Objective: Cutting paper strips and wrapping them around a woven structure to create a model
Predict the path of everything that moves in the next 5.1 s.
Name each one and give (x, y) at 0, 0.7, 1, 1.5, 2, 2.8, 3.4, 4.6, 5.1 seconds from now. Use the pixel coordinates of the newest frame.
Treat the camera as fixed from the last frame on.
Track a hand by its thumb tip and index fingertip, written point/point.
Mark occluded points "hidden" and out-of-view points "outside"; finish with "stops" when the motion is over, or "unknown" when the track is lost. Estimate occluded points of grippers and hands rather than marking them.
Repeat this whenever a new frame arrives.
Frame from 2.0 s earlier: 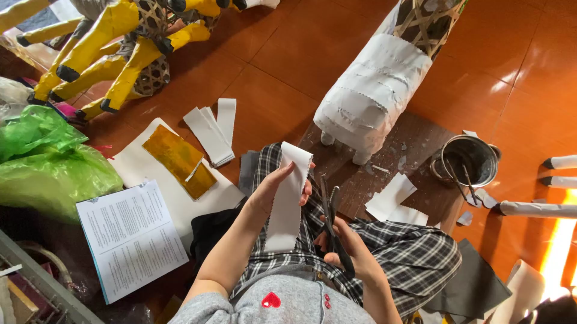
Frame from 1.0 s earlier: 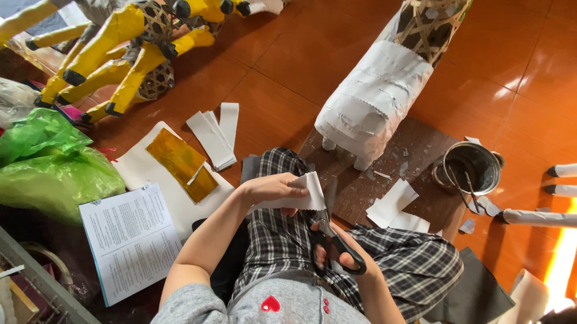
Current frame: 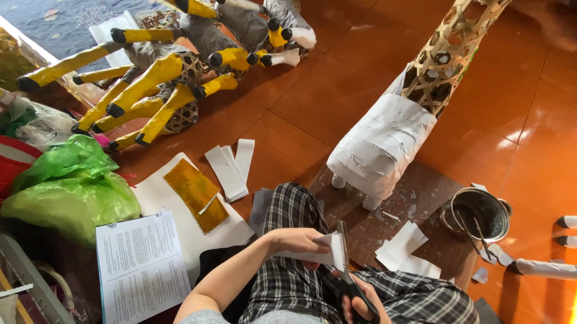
black-handled pinking scissors: (345, 274) (445, 251) (451, 254) (462, 265) stops
stack of white paper strips: (314, 252) (300, 238) (305, 238) (319, 247) (367, 256) (383, 249) (380, 247) (382, 243) (382, 238)
wooden glue applicator stick: (468, 234) (468, 234) (468, 234) (468, 234) (468, 234) (468, 234) (456, 230) (454, 235) (460, 224)
left hand: (328, 251)/(323, 259) (316, 214)/(323, 226) (322, 217)/(328, 235) (343, 231)/(345, 244) (358, 263)/(364, 259) (354, 244)/(360, 242) (352, 239)/(353, 239) (353, 238)/(353, 243) (351, 234)/(354, 234)
right hand: (353, 290)/(333, 273) (452, 266)/(450, 248) (452, 276)/(461, 266) (430, 243)/(419, 256) (396, 241)/(388, 232) (473, 263)/(456, 252) (462, 246)/(469, 242) (460, 250)/(460, 250) (452, 247)/(455, 244)

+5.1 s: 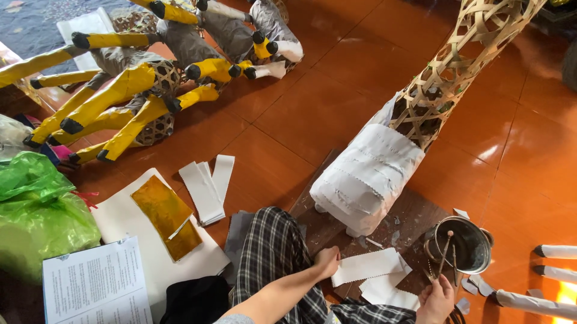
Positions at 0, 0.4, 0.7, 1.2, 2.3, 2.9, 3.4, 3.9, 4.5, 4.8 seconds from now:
stack of white paper strips: (366, 266) (366, 266) (367, 268) (366, 268) (368, 262) (367, 259) (364, 258) (367, 254) (371, 251) (366, 255)
wooden glue applicator stick: (444, 257) (434, 251) (432, 251) (433, 250) (446, 258) (424, 260) (402, 254) (403, 253) (396, 253) (385, 262)
left hand: (334, 261)/(337, 261) (336, 261)/(337, 262) (332, 262)/(337, 264) (331, 262)/(337, 263) (340, 259)/(344, 262) (342, 258)/(343, 262) (347, 257)/(344, 260) (343, 258)/(346, 254) (355, 263)/(352, 260) (349, 271)/(347, 268)
right hand: (436, 280)/(440, 276) (422, 271)/(431, 271) (425, 275)/(430, 270) (424, 273)/(426, 269) (434, 279)/(436, 282) (422, 284)/(416, 283) (404, 280)/(401, 275) (404, 280)/(396, 274) (391, 281)/(391, 269) (376, 297)/(377, 280)

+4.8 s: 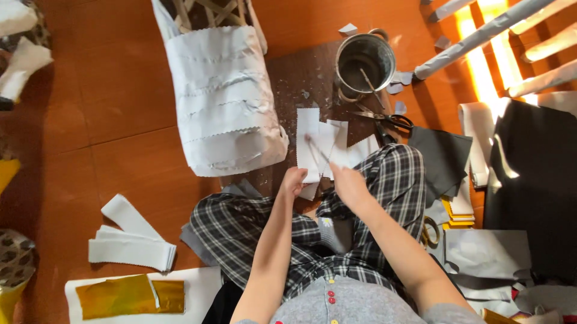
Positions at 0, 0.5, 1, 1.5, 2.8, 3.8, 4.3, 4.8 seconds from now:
stack of white paper strips: (308, 144) (310, 140) (311, 141) (310, 148) hidden (313, 159) stops
white zigzag-edged paper strip: hidden hidden hidden hidden (341, 157) (228, 66) (210, 14) (208, 19)
wooden glue applicator stick: (320, 152) (323, 190) (326, 137) (328, 129) (383, 89) stops
left hand: (308, 169)/(305, 166) (307, 164)/(305, 164) (311, 161)/(309, 162) (300, 177)/(307, 163) (332, 171)/(332, 164) (164, 83)/(167, 82) (164, 34)/(176, 47) (155, 35)/(154, 12)
right hand: (338, 178)/(328, 164) (344, 222)/(337, 211) (341, 168)/(336, 149) (339, 156)/(332, 138) (328, 135)/(326, 136) (307, 21)/(300, 22) (263, 20)/(264, 26) (263, 7)/outside

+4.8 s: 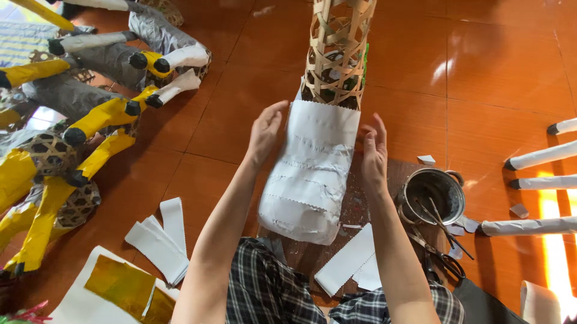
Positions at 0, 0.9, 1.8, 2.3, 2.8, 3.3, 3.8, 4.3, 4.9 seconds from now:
stack of white paper strips: (347, 261) (347, 261) (351, 265) (356, 261) (351, 264) (343, 244) (344, 241) (340, 251) (346, 249)
wooden glue applicator stick: (446, 231) (435, 226) (435, 221) (413, 226) (394, 280) (355, 233) (333, 300) (352, 241) (410, 218)
left hand: (279, 115)/(287, 101) (261, 227)/(265, 231) (319, 293)/(321, 283) (337, 273)/(330, 268) (324, 255)/(322, 258) (336, 267)/(329, 267) (330, 266)/(327, 265) (333, 276)/(326, 274) (336, 284)/(338, 283)
right hand: (368, 131)/(373, 111) (417, 214)/(426, 220) (446, 247)/(444, 238) (416, 253)/(416, 245) (396, 271)/(396, 260) (361, 265)/(360, 249) outside (354, 272)/(356, 256) (413, 236)/(414, 234)

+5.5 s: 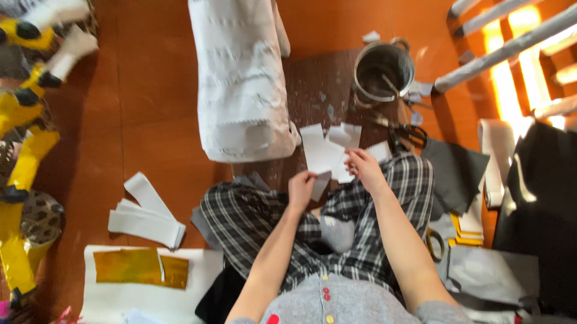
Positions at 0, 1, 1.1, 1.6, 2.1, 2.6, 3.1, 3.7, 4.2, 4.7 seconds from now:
white zigzag-edged paper strip: (315, 151) (317, 149) (316, 148) (296, 146) (225, 1) (228, 6) (224, 14) outside (213, 5) outside
woven bamboo animal model partly wrapped in white paper: (240, 61) (240, 61) (240, 61) (240, 61) (240, 61) (240, 61) (236, 66) (217, 51) (222, 56) (242, 40)
left hand: (316, 179)/(318, 176) (315, 169)/(317, 165) (317, 166)/(320, 164) (246, 144)/(246, 138) outside outside/(192, 5) (195, 14)/(207, 10) outside outside (233, 169)/(241, 173)
right hand: (351, 152)/(347, 150) (323, 172)/(326, 145) (323, 169)/(324, 143) (341, 118)/(332, 119) outside outside (246, 18)/(252, 17) (250, 7)/outside (252, 15)/outside (364, 125)/(361, 123)

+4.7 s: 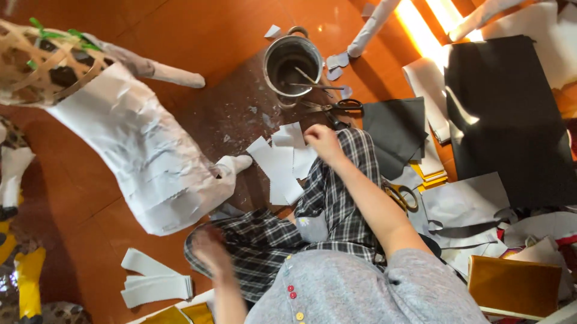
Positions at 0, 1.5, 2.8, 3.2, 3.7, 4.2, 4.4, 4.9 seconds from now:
wooden glue applicator stick: (317, 86) (317, 86) (317, 86) (317, 86) (301, 100) (315, 91) (309, 91) (306, 97)
small gray paper scrap: (346, 93) (361, 89) hidden (281, 199) (278, 214) (279, 211) (281, 214) (282, 215)
left hand: (208, 229)/(218, 228) (276, 206)/(277, 209) (288, 207)/(294, 212) (272, 213)/(276, 209) (274, 220)/(276, 215) stops
right hand: (306, 137)/(304, 135) (359, 93)/(379, 73) (319, 172)/(315, 164) (283, 201)/(280, 194) (303, 116)/(309, 110) (319, 105)/(326, 92) (328, 96)/(326, 89) (332, 109)/(327, 106)

